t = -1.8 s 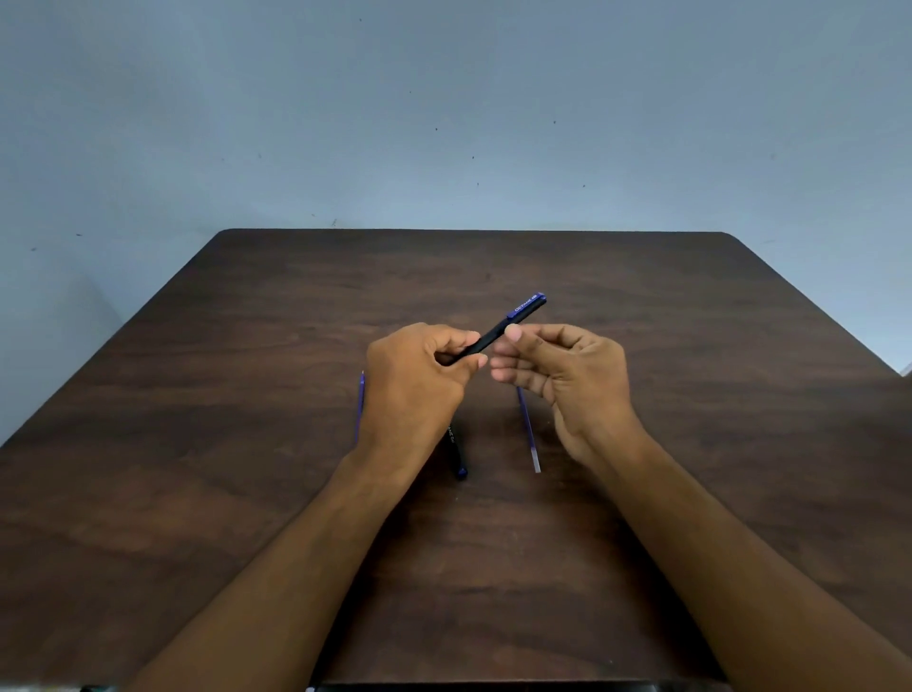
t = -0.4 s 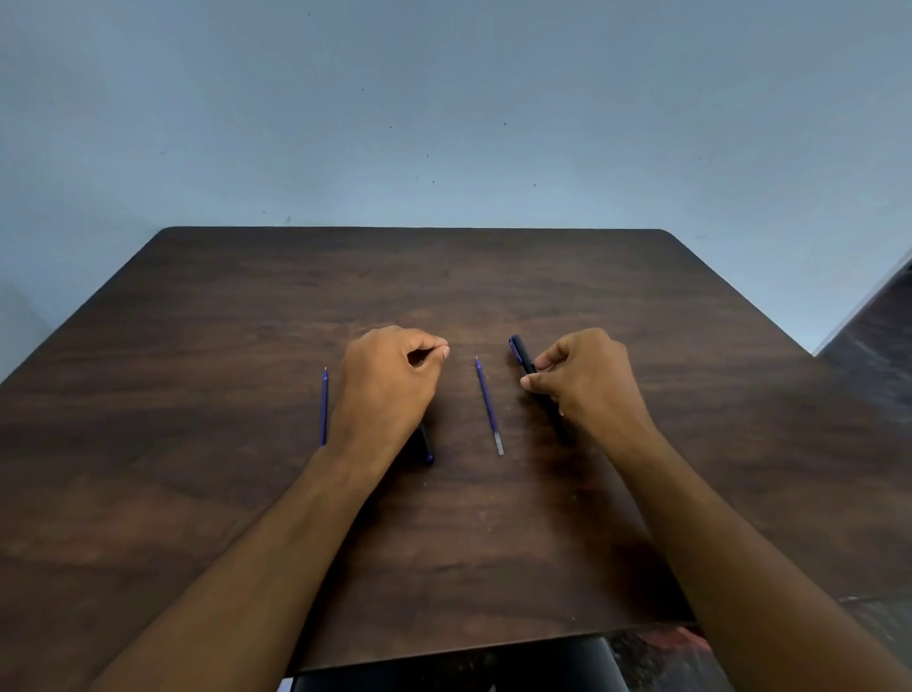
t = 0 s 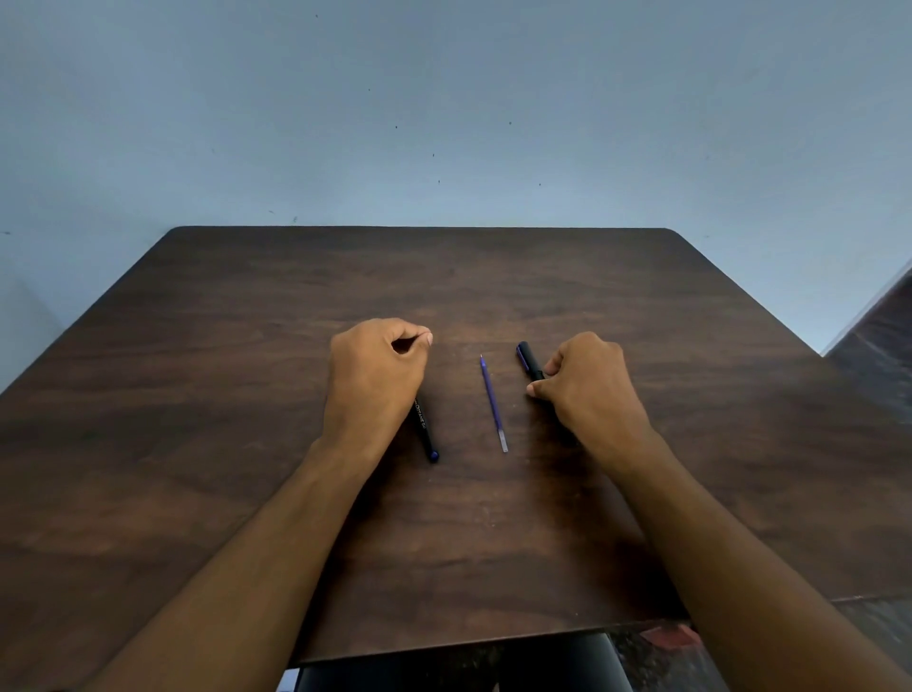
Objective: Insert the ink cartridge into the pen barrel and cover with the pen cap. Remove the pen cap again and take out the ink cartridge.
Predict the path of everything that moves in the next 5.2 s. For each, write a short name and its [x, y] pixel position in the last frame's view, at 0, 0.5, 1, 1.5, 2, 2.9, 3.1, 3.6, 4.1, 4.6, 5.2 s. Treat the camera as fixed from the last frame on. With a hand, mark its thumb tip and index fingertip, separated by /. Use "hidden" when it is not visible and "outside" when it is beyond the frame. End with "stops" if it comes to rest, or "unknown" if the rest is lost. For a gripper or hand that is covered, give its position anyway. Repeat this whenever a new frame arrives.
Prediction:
black pen barrel: [423, 429] [423, 429] [415, 390] [461, 355] [475, 395] [488, 382] [488, 385] [489, 387] [478, 387] [476, 388] [486, 375]
black pen cap with blue clip: hidden [402, 364] [416, 347] [431, 327] [436, 338] [381, 314] [421, 342] [422, 360] [424, 378] stops
left hand: [426, 330]/[429, 327] [400, 326]/[402, 325] [403, 336]/[409, 337] [415, 309]/[405, 316] [439, 327]/[452, 344] [380, 300]/[394, 316] [429, 322]/[421, 347] [444, 356]/[413, 373] [437, 325]/[452, 329] [439, 328]/[449, 331] [436, 326]/[457, 314]
right hand: [523, 385]/[549, 379] [498, 359]/[508, 367] [409, 400]/[435, 406] [454, 353]/[467, 366] [447, 364]/[443, 383] [462, 357]/[460, 379] [466, 356]/[462, 378] [460, 360]/[462, 377] [452, 360]/[450, 384] [448, 360]/[446, 386] [459, 347]/[451, 360]

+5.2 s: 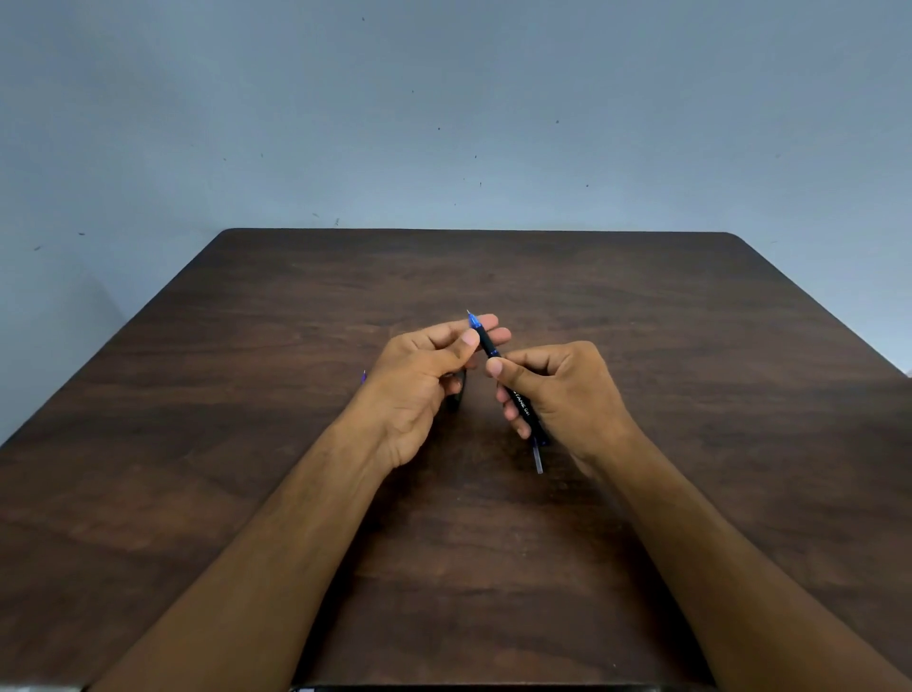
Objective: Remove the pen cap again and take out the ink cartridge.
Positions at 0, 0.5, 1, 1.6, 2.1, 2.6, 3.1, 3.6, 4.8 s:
black pen barrel: [520, 402] [516, 408] [515, 410] [515, 408] [516, 409] [517, 409] [515, 409] [522, 402] [533, 387]
black and blue pen tip section: [482, 334] [476, 340] [474, 341] [477, 339] [475, 341] [474, 341] [465, 339] [466, 337] [471, 384]
left hand: [470, 337]/[492, 324] [472, 330]/[486, 327] [470, 317]/[482, 336] [467, 324]/[483, 325] [466, 325]/[484, 327] [471, 327]/[485, 329] [474, 323]/[467, 337] [463, 324]/[471, 330] [491, 392]/[471, 379]
right hand: [493, 360]/[484, 373] [487, 366]/[480, 376] [485, 366]/[478, 376] [488, 365]/[480, 375] [486, 368]/[480, 381] [486, 368]/[483, 381] [481, 371]/[479, 378] [492, 357]/[482, 369] [511, 350]/[506, 370]

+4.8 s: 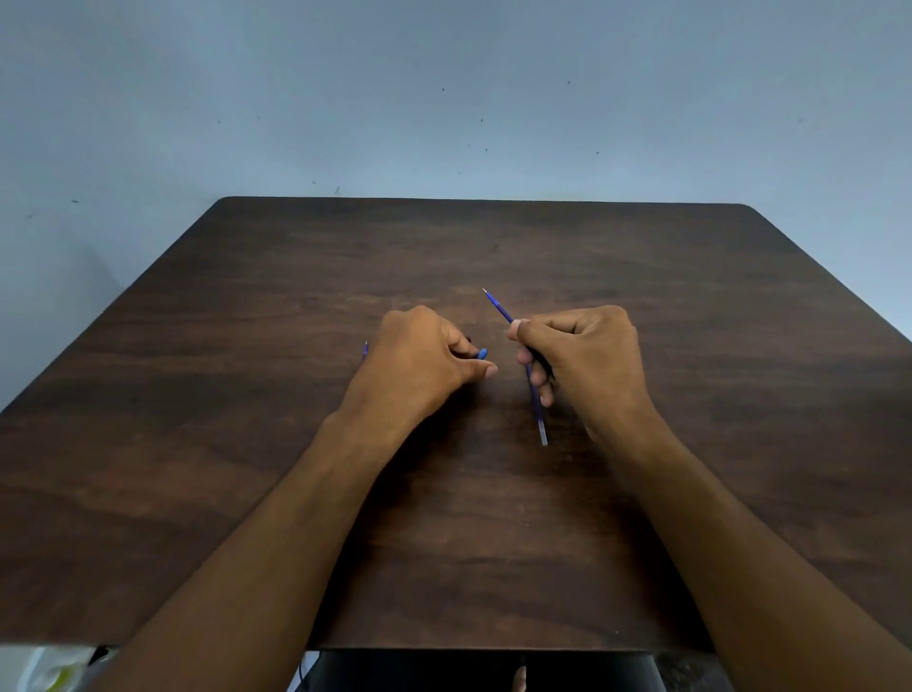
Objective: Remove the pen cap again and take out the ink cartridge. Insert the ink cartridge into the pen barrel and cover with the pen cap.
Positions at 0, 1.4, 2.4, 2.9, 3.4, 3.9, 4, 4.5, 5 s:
black pen barrel: [540, 358] [531, 381] [526, 378] [526, 382] [509, 383] [500, 387] [500, 387] [494, 386] [490, 372]
black and blue pen tip section: [476, 355] [462, 380] stops
blue ink cartridge: [503, 312] [511, 302] [473, 298] [414, 297] [346, 391] [341, 395] stops
left hand: [496, 363]/[476, 351] [491, 348]/[474, 346] [461, 277]/[460, 283] [405, 257]/[401, 271] [363, 346]/[343, 357] [361, 360]/[339, 372] [362, 360]/[341, 372] [438, 325]/[431, 324] [403, 303]/[394, 306]
right hand: [518, 321]/[513, 341] [515, 326]/[502, 335] [493, 327]/[482, 328] [490, 334]/[480, 336] [493, 343]/[483, 335] [494, 339]/[484, 333] [493, 338]/[485, 333] [495, 336]/[488, 328] [506, 328]/[501, 318]

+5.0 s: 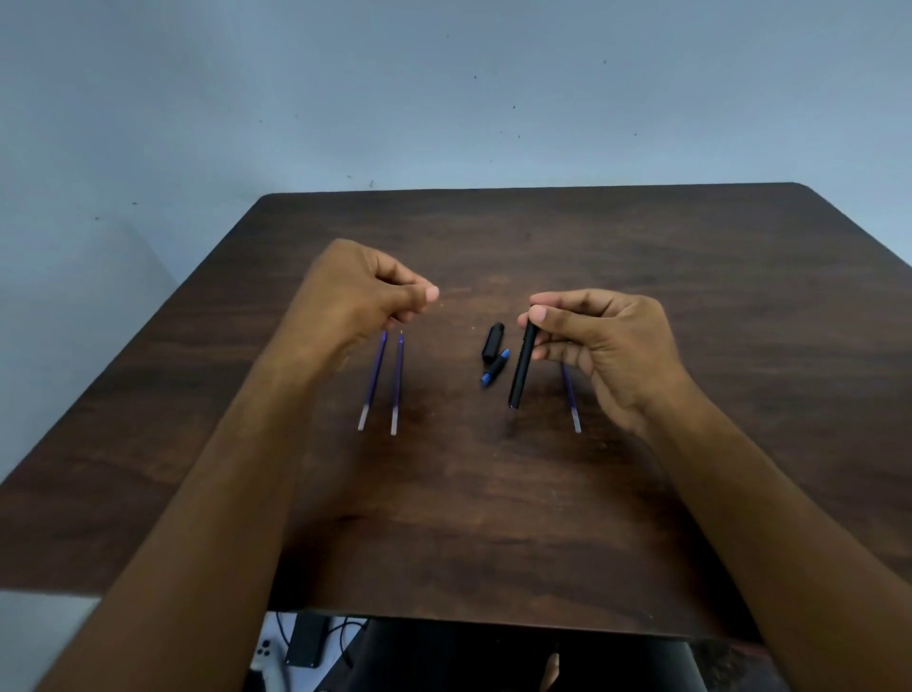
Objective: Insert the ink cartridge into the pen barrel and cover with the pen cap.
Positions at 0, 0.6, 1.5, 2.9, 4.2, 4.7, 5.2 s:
black pen barrel: [523, 360] [521, 322] [496, 328] [509, 335] [496, 321] [488, 316] [478, 313]
blue ink cartridge: [570, 395] [570, 395] [566, 356] [605, 266] [559, 282] [553, 281] [539, 285]
left hand: [437, 292]/[428, 295] [531, 330]/[522, 318] [510, 336]/[506, 321] [519, 339]/[519, 320] [495, 321]/[511, 305] [489, 317]/[501, 297] [477, 314]/[491, 295]
right hand: [539, 315]/[534, 305] [550, 298]/[555, 296] [558, 367]/[583, 375] [592, 277]/[588, 292] [558, 283]/[552, 302] [570, 280]/[568, 269] [555, 286]/[553, 280]

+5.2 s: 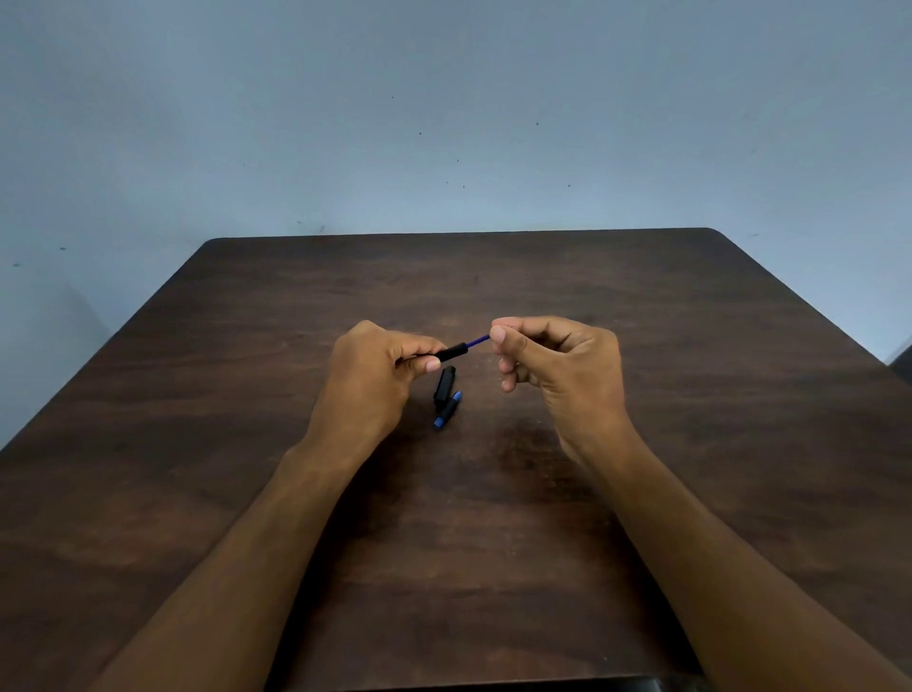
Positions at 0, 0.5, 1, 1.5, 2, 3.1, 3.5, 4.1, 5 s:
black pen barrel: [429, 358] [419, 349] [414, 348] [412, 349] [418, 352] [431, 357] stops
black and blue pen tip section: [447, 410] [447, 410] [443, 417] [505, 362] [529, 333] [512, 346] [499, 350] [498, 353] [490, 349]
left hand: [428, 359]/[441, 339] [419, 353]/[433, 335] [414, 349]/[425, 331] [413, 350]/[424, 333] [421, 355]/[431, 336] [439, 357]/[446, 345] [445, 357]/[452, 349] [445, 361]/[453, 352] [440, 362]/[446, 347]
right hand: [500, 333]/[498, 326] [481, 376]/[466, 366] [449, 416]/[427, 399] [495, 362]/[487, 357] [522, 330]/[513, 323] [504, 348]/[496, 334] [492, 353]/[483, 341] [488, 357]/[481, 339] [492, 330]/[492, 339]

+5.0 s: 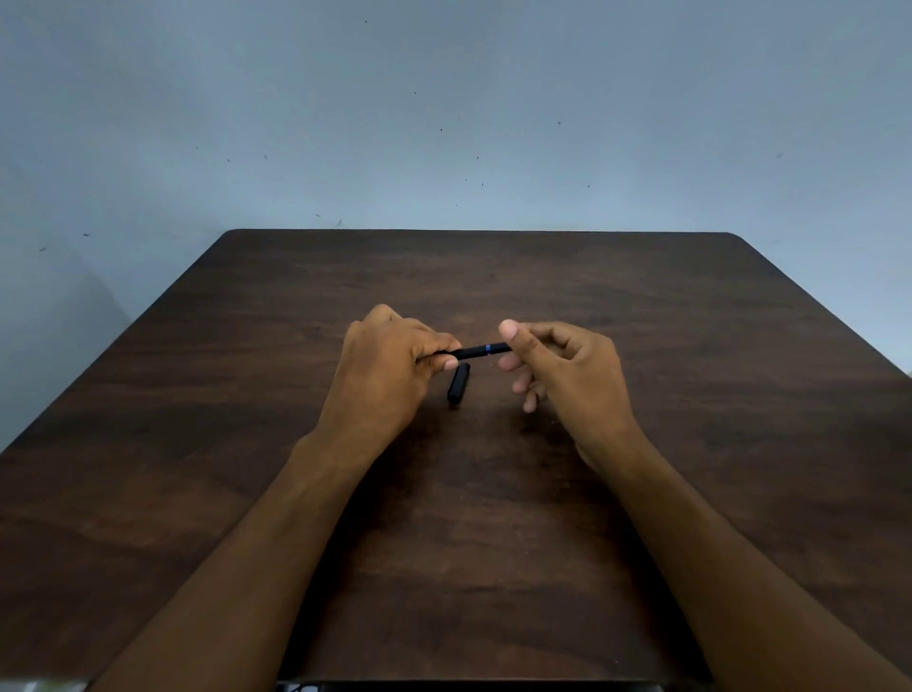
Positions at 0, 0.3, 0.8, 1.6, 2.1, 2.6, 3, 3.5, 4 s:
right hand: [509, 328]/[508, 337] [523, 332]/[520, 336] [517, 325]/[518, 349] [516, 337]/[515, 357] [508, 345]/[509, 353] [508, 344]/[512, 352] [511, 342]/[514, 364] [517, 340]/[528, 380] [507, 331]/[516, 372]

